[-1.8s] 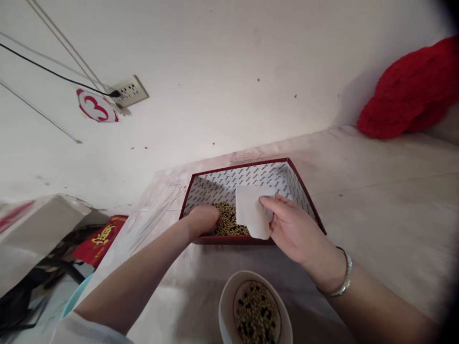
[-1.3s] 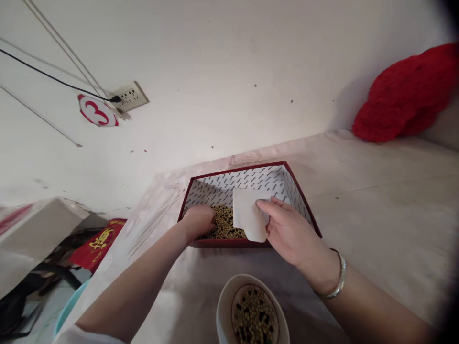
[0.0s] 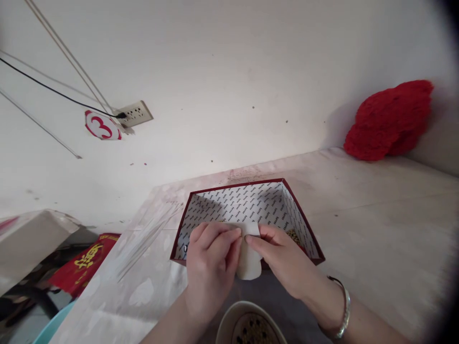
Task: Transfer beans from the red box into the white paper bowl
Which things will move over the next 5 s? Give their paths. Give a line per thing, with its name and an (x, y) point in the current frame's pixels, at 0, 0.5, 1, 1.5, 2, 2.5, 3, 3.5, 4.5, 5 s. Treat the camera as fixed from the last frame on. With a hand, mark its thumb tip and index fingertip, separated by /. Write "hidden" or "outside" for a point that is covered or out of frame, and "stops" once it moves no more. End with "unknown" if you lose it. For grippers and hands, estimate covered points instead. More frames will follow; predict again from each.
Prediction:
white folded paper tissue: (248, 248) (245, 246) (239, 244) (241, 242) (250, 229) (248, 232) (246, 236) (245, 243) (244, 246) (245, 248)
small yellow bean: hidden hidden hidden hidden hidden hidden (226, 236) (238, 237) hidden hidden
left hand: (235, 238)/(242, 233) (233, 242)/(238, 238) (219, 237)/(220, 242) outside/(242, 342) (209, 232)/(210, 234) (217, 248)/(215, 242) (219, 237)/(221, 236) (232, 242)/(235, 244) (226, 241)/(228, 242) (214, 242)/(215, 242)
right hand: (246, 236)/(237, 238) (245, 236)/(241, 246) (244, 237)/(246, 251) (248, 229)/(240, 230) (262, 219)/(257, 222) unknown

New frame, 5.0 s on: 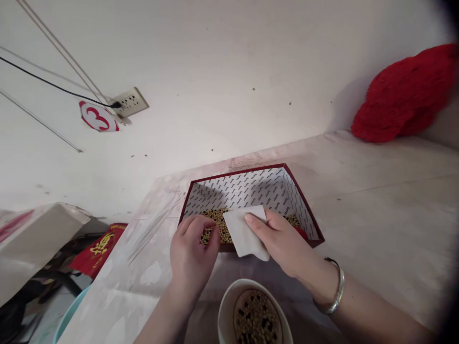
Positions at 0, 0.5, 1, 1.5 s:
left hand: (214, 227)/(215, 227) (223, 232)/(226, 226) (238, 236)/(242, 227) (238, 236)/(242, 231)
right hand: (246, 215)/(243, 223) (241, 227)/(243, 228) (241, 225)/(237, 228) (240, 227)/(238, 235)

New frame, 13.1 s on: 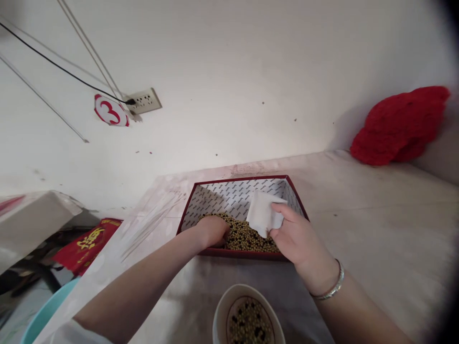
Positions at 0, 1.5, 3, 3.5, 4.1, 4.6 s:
white folded paper tissue: (263, 211) (248, 239) (249, 245) (254, 219) stops
left hand: (231, 237)/(227, 234) (234, 232)/(238, 222) (235, 229)/(237, 226) (213, 221)/(216, 219) (178, 280)/(179, 264) (198, 278)/(201, 277)
right hand: (275, 227)/(265, 209) (245, 226)/(248, 237) (245, 228)/(247, 241) (261, 207)/(256, 207) stops

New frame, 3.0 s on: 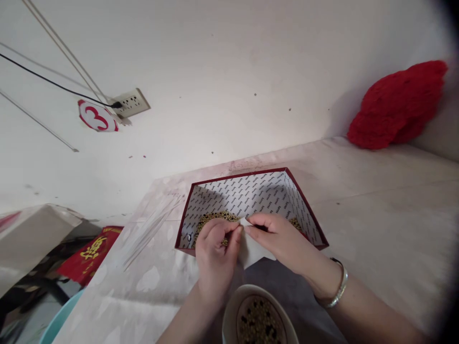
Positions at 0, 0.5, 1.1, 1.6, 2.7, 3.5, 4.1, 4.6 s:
white folded paper tissue: (252, 245) (255, 217) (254, 218) (255, 220) (254, 217) (252, 221) (256, 237) (257, 237)
small yellow bean: hidden hidden hidden hidden hidden (234, 217) (244, 220) (247, 222)
left hand: (236, 229)/(238, 226) (212, 223)/(216, 220) (183, 285)/(183, 268) (203, 281)/(206, 280) (224, 235)/(226, 233) (229, 221)/(232, 217) (241, 227)/(245, 220) (243, 230)/(248, 222)
right hand: (246, 227)/(250, 240) (261, 204)/(256, 204) (261, 207)/(258, 205) (260, 206)/(257, 203) (261, 204)/(258, 206) (255, 208)/(252, 211) (250, 218)/(252, 230) (250, 218)/(251, 228)

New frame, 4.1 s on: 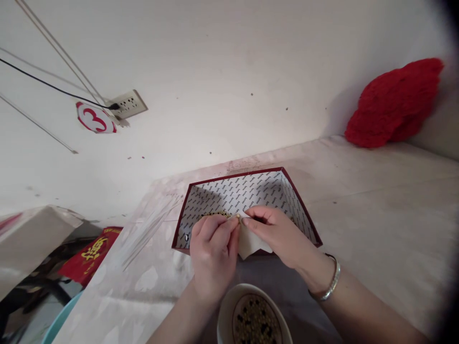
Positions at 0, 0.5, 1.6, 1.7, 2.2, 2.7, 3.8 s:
white folded paper tissue: (250, 237) (251, 237) (246, 229) (246, 231) (249, 239) (245, 229) (255, 245)
left hand: (235, 227)/(240, 221) (238, 230)/(243, 222) (232, 241)/(232, 234) (234, 241)/(236, 235) (235, 230)/(239, 226) (227, 245)/(230, 247) (240, 233)/(240, 230)
right hand: (244, 218)/(246, 230) (244, 218)/(245, 228) (245, 218)/(247, 222) (244, 220)/(248, 225) (242, 223)/(253, 233) (248, 210)/(253, 220) (242, 223)/(254, 236)

